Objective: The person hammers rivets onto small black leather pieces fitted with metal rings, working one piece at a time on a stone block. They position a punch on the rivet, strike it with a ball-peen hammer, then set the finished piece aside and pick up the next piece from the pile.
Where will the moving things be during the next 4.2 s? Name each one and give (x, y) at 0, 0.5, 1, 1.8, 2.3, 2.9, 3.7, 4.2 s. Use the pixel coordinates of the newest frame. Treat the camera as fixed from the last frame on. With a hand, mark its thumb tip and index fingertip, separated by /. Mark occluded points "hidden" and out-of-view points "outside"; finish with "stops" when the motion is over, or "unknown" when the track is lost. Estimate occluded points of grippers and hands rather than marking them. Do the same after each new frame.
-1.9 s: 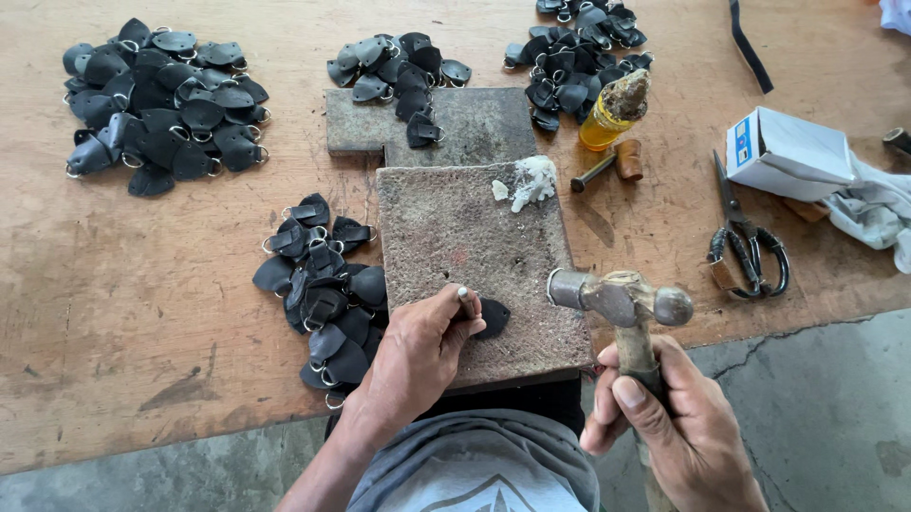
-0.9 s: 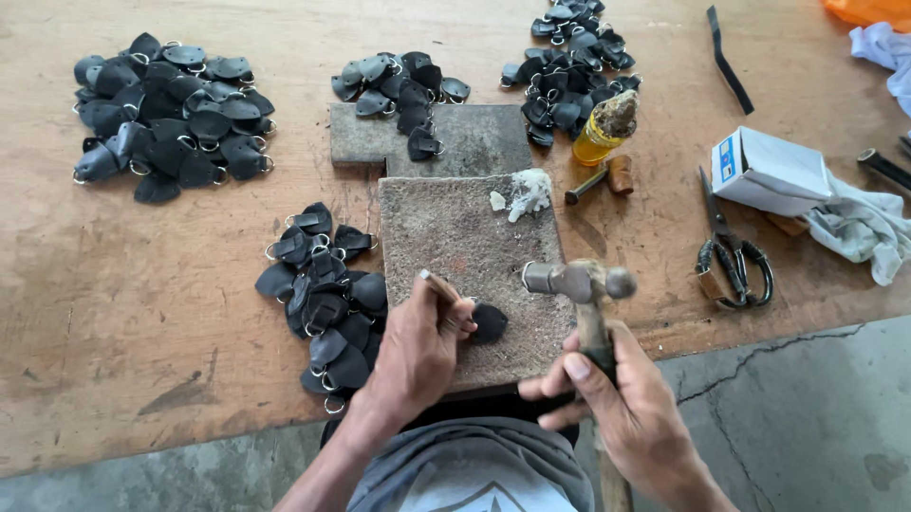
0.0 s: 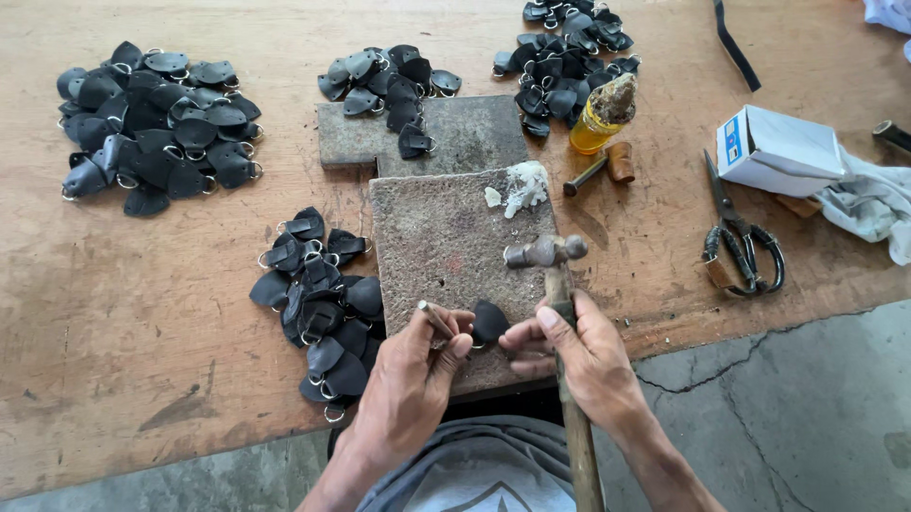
ball-peen hammer with wooden handle: (562, 313) (582, 332) (597, 361) (597, 365) (596, 362) (817, 309) (897, 465) (705, 303)
thin metal punch: (436, 319) (441, 297) (474, 281) (486, 296) (488, 302) (478, 304) (505, 306) (505, 305)
left hand: (465, 339)/(449, 338) (468, 321)/(463, 313) (490, 307)/(477, 300) (489, 315)/(478, 308) (494, 320)/(482, 311) (491, 320)/(480, 313) (493, 325)/(495, 317) (497, 322)/(495, 314)
right hand: (548, 309)/(535, 314) (570, 342)/(560, 347) (594, 378)/(581, 374) (592, 380)/(582, 372) (586, 375)/(593, 357) (804, 361)/(758, 302) (816, 317)/(788, 320) (672, 339)/(667, 320)

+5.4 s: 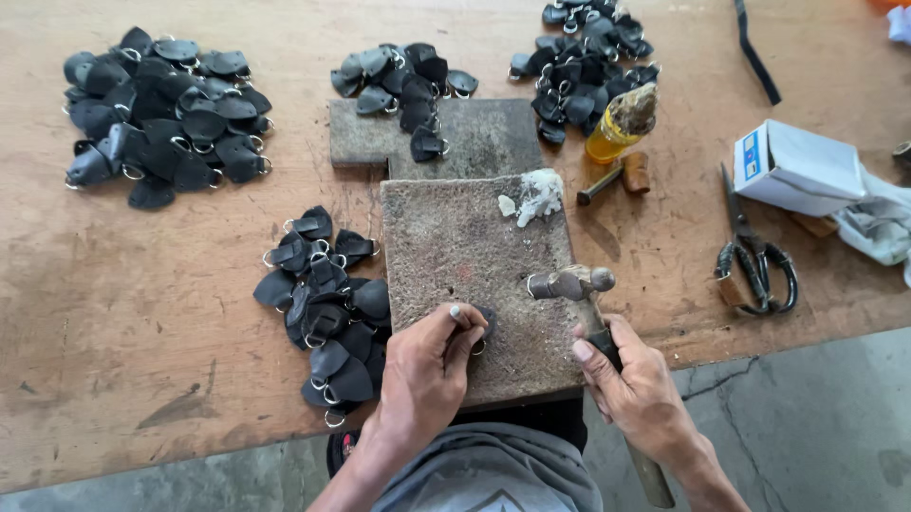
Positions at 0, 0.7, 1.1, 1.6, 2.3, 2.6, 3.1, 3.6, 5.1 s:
thin metal punch: (460, 317) (464, 313) (471, 335) (368, 119) (368, 215) (377, 216) (339, 204) (461, 299) (513, 326)
black leather piece with metal ring: (481, 327) (479, 328) (484, 331) (393, 103) (383, 102) stops
black leather piece with metal ring: (353, 246) (353, 246) (353, 246) (359, 244) (367, 242) (372, 240) (403, 228) (472, 322) (512, 354)
left hand: (475, 328)/(472, 323) (476, 353)/(458, 310) (481, 360)/(468, 324) (398, 164)/(372, 128) (372, 250)/(352, 231) (376, 260)/(366, 228) (388, 237)/(366, 243) (474, 347)/(458, 297) (535, 347)/(521, 342)
right hand: (580, 349)/(575, 342) (579, 353)/(573, 342) (590, 355)/(579, 344) (588, 366)/(587, 356) (586, 355)/(583, 348) (588, 357)/(585, 347) (587, 342)/(580, 335) stops

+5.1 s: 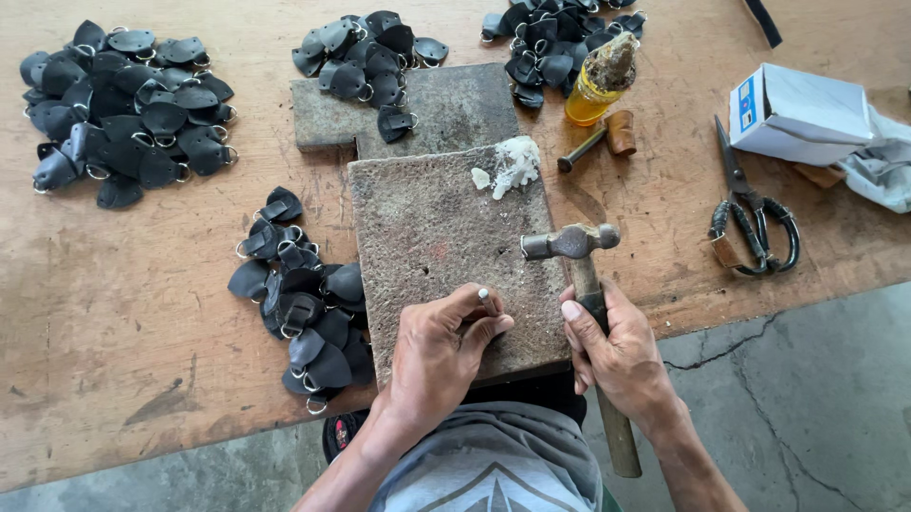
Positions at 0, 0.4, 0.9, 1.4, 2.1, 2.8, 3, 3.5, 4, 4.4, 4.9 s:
ball-peen hammer with wooden handle: (591, 302) (587, 301) (627, 313) (673, 339) (663, 335) (665, 340) (710, 356) (595, 353) (557, 335) (559, 337) (543, 334)
thin metal punch: (487, 302) (491, 302) (518, 308) (523, 309) (449, 290) (457, 308) (473, 320) (485, 328) (463, 257) (406, 291) (418, 313)
black leather piece with metal ring: (487, 330) (491, 333) hidden hidden (481, 331) (481, 331) (485, 329) (479, 314) (480, 328) (469, 335) (467, 330)
left hand: (510, 322)/(496, 317) (509, 322)/(493, 318) (510, 320)/(507, 318) (517, 323)/(518, 311) (472, 318)/(464, 314) (476, 332)/(465, 327) (478, 338)/(471, 335) (472, 347)/(482, 335) (473, 287)/(459, 284) (430, 317)/(420, 313) (443, 336)/(427, 333)
right hand: (568, 306)/(562, 307) (568, 309)/(564, 308) (627, 330)/(605, 324) (676, 365)/(677, 350) (641, 360)/(632, 335) (653, 370)/(640, 344) (697, 386)/(674, 351) (642, 397)/(652, 380) (556, 341)/(535, 334) (550, 342)/(528, 343) (542, 343)/(520, 340)

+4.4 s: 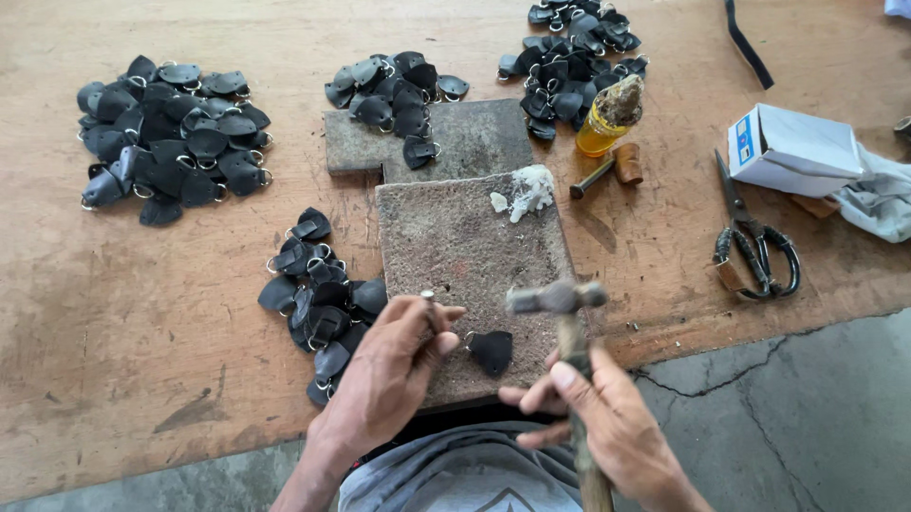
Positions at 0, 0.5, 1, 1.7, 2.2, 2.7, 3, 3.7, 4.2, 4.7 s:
ball-peen hammer with wooden handle: (574, 356) (558, 353) (561, 344) (569, 341) stops
thin metal punch: (431, 309) (442, 330) (433, 349) (514, 177) (512, 180) (451, 328) (453, 309) (479, 313) (483, 321) (469, 320)
left hand: (455, 333)/(444, 330) (466, 352)/(450, 349) (460, 375)/(443, 377) (519, 190)/(525, 189) (516, 208)/(516, 205) (475, 360)/(460, 357) (478, 339)/(470, 332) (496, 337)/(481, 332) (498, 337)/(478, 334) (486, 339)/(479, 333)
right hand: (566, 361)/(544, 362) (558, 362)/(535, 359) (561, 357)/(539, 353) (559, 357)/(554, 352) stops

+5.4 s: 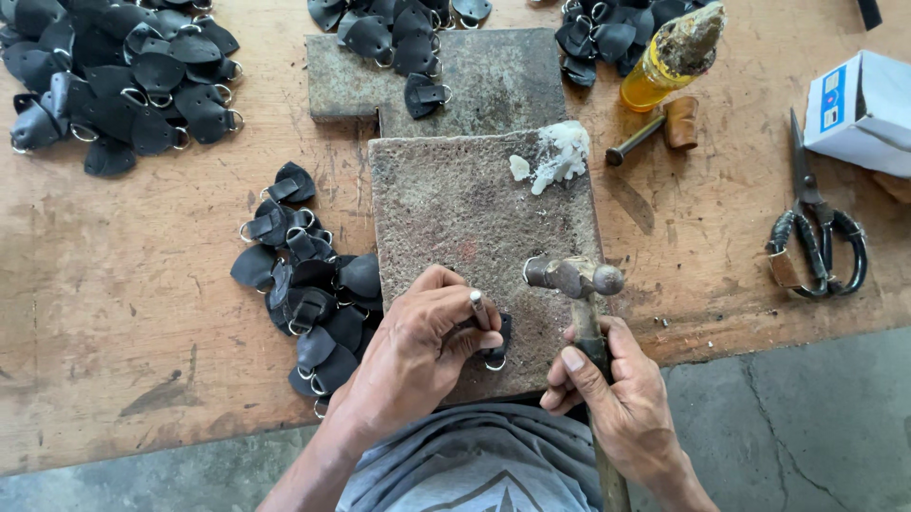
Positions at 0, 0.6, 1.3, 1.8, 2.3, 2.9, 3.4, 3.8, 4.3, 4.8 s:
ball-peen hammer with wooden handle: (589, 336) (782, 378) outside outside outside (656, 306) (616, 298) (621, 301) (625, 302) (633, 301)
thin metal punch: (480, 309) (478, 314) (517, 322) (523, 320) (519, 320) (432, 288) (438, 301) (382, 263) (450, 327) (411, 56)
black leather piece with metal ring: (495, 340) (495, 338) (501, 345) (502, 346) (502, 346) (485, 322) (466, 305) (462, 309) (473, 307) (407, 23)
left hand: (500, 343)/(491, 327) (497, 338)/(486, 331) (492, 333)/(502, 335) (488, 338)/(501, 340) (499, 338)/(498, 341) (454, 298)/(464, 293) (456, 308)/(454, 299) (430, 292)/(416, 283) (476, 347)/(449, 307) (439, 128)/(405, 62)
right hand: (574, 352)/(567, 337) (769, 417)/(722, 366) (867, 447)/(875, 421) outside outside (631, 332)/(629, 320) (597, 310)/(589, 302) (605, 312)/(592, 301) (609, 316)/(594, 306) (614, 322)/(607, 309)

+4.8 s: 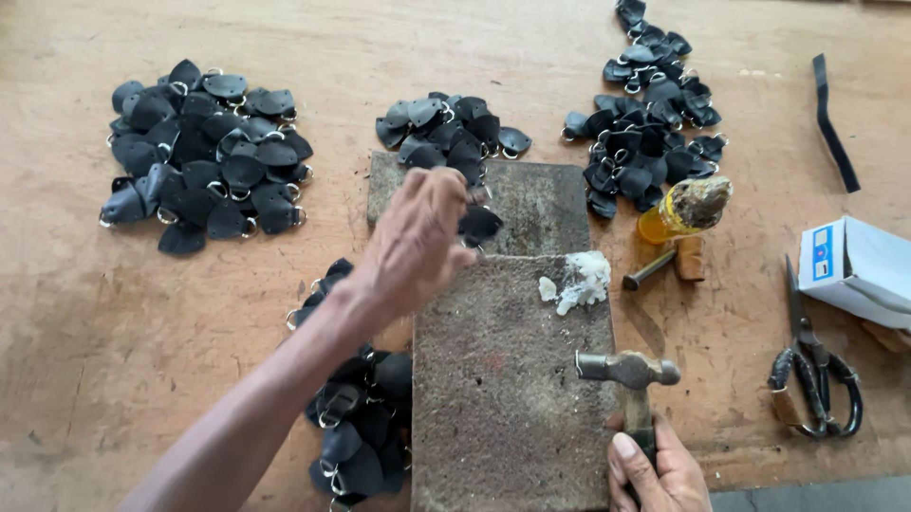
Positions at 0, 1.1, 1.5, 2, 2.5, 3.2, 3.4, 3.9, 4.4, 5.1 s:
ball-peen hammer with wooden handle: (639, 422) (636, 421) (636, 424) (637, 427) (637, 431) (634, 430) (635, 428) outside outside (631, 489)
thin metal punch: (464, 199) (341, 233) (481, 329) (531, 415) (460, 403) (514, 439) (519, 444) (541, 458) (537, 451) (500, 407)
black leather piece with metal ring: (463, 171) (454, 128) stops
black leather piece with metal ring: (337, 273) (354, 262) (481, 407) (527, 439) (514, 462) (520, 470) (519, 469) (516, 443) (515, 434) (520, 462)
black leather piece with metal ring: (480, 223) (455, 163) stops
left hand: (478, 255)/(460, 207) (349, 261)/(336, 262) (480, 361)/(463, 364) (524, 467)/(516, 425) (504, 463)/(495, 436) (533, 469)/(526, 458) (537, 467)/(526, 459) (538, 470)/(537, 456) (537, 460)/(541, 454) (522, 448)/(513, 433)
right hand: (620, 442)/(613, 425) (616, 442)/(613, 423) (619, 436)/(608, 419) (612, 437)/(606, 422) (610, 438)/(605, 424) (611, 440)/(605, 429) (610, 438)/(605, 427) outside outside (610, 501)/(607, 477)

